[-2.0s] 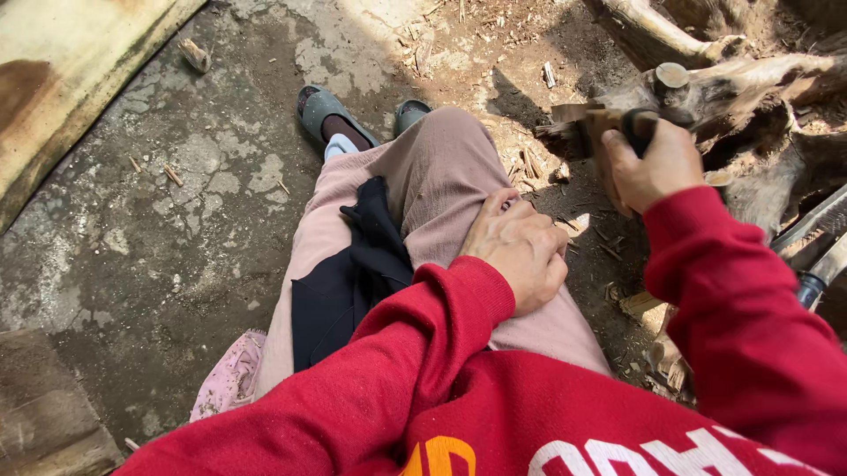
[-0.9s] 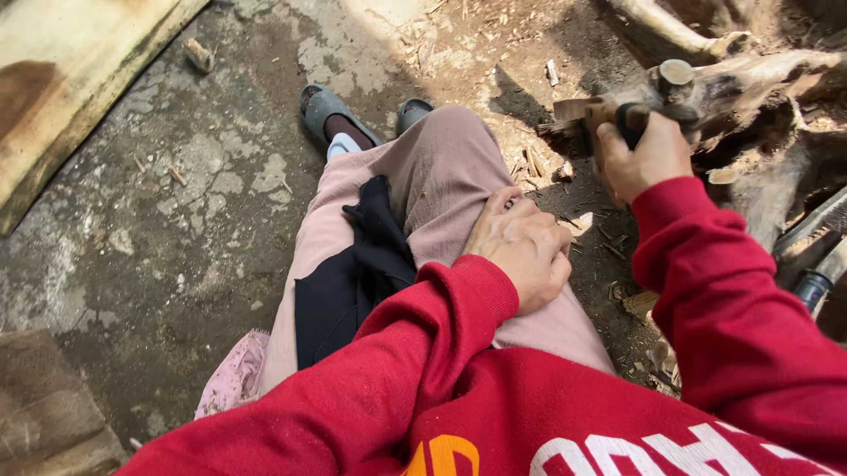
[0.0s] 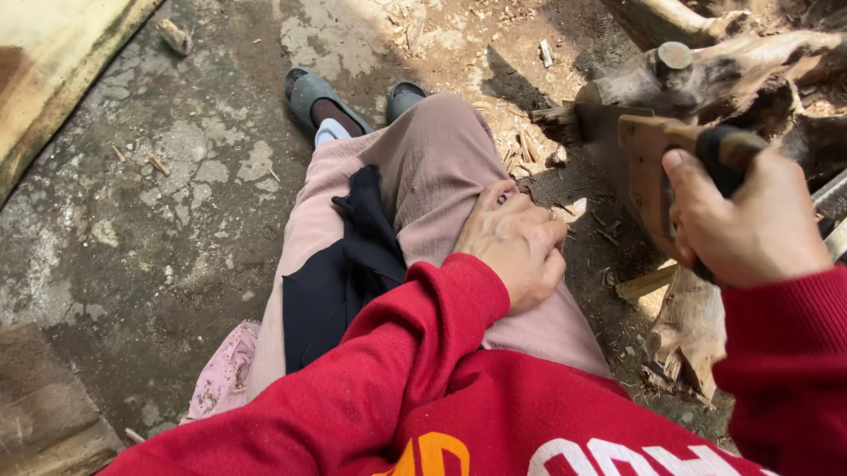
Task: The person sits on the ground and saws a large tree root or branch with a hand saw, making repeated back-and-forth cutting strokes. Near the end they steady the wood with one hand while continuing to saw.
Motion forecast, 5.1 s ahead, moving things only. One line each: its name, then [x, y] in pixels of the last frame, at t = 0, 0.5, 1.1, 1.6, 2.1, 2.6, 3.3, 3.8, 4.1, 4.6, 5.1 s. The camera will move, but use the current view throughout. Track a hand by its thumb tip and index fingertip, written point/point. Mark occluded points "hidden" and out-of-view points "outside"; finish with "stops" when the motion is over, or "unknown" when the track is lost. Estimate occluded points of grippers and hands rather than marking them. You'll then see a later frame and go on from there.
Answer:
hand saw with wooden handle: [638, 156] [638, 175] [624, 174] [618, 161] [613, 153] [614, 151] [634, 185] [628, 214] [611, 164] [595, 128] [589, 105]
left hand: [553, 254]/[550, 248] [556, 252]/[555, 243] [549, 253]/[547, 249] [523, 169]/[533, 110] [519, 160]/[529, 119] [528, 142]/[531, 119] [521, 161]/[521, 140] [520, 166]/[516, 142] [527, 165]/[523, 143] stops
right hand: [675, 168]/[669, 178] [671, 203]/[673, 204] [646, 210]/[657, 182] [621, 207]/[636, 200] [615, 192]/[634, 199] [615, 191]/[630, 184] [649, 236]/[660, 244] [633, 278]/[648, 292] [614, 216]/[631, 232] [594, 167]/[612, 170] [585, 118]/[591, 98]

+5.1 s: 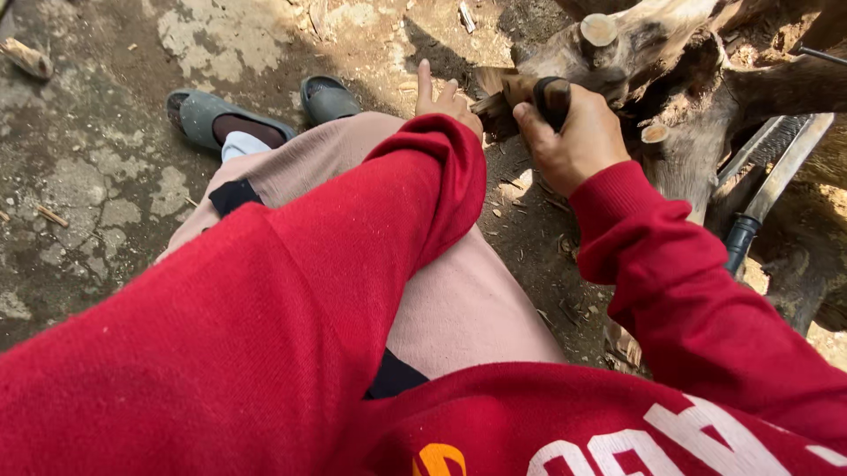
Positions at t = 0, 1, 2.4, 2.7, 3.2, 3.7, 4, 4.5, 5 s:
hand saw with wooden handle: [516, 91] [546, 113] [563, 185] [539, 133] [557, 158] [534, 123] [530, 122] stops
left hand: [467, 143]/[457, 127] [469, 143]/[461, 132] [476, 139]/[467, 133] [475, 146]/[467, 125] [483, 132]/[475, 116] [469, 143]/[467, 122] [467, 147]/[462, 116] [459, 152]/[458, 105] [464, 140]/[458, 103]
right hand: [514, 109]/[517, 81] [561, 126]/[566, 114] [581, 256]/[597, 262] [548, 182]/[565, 187] [569, 207]/[587, 215] [540, 173]/[570, 175] [533, 171]/[553, 187] stops

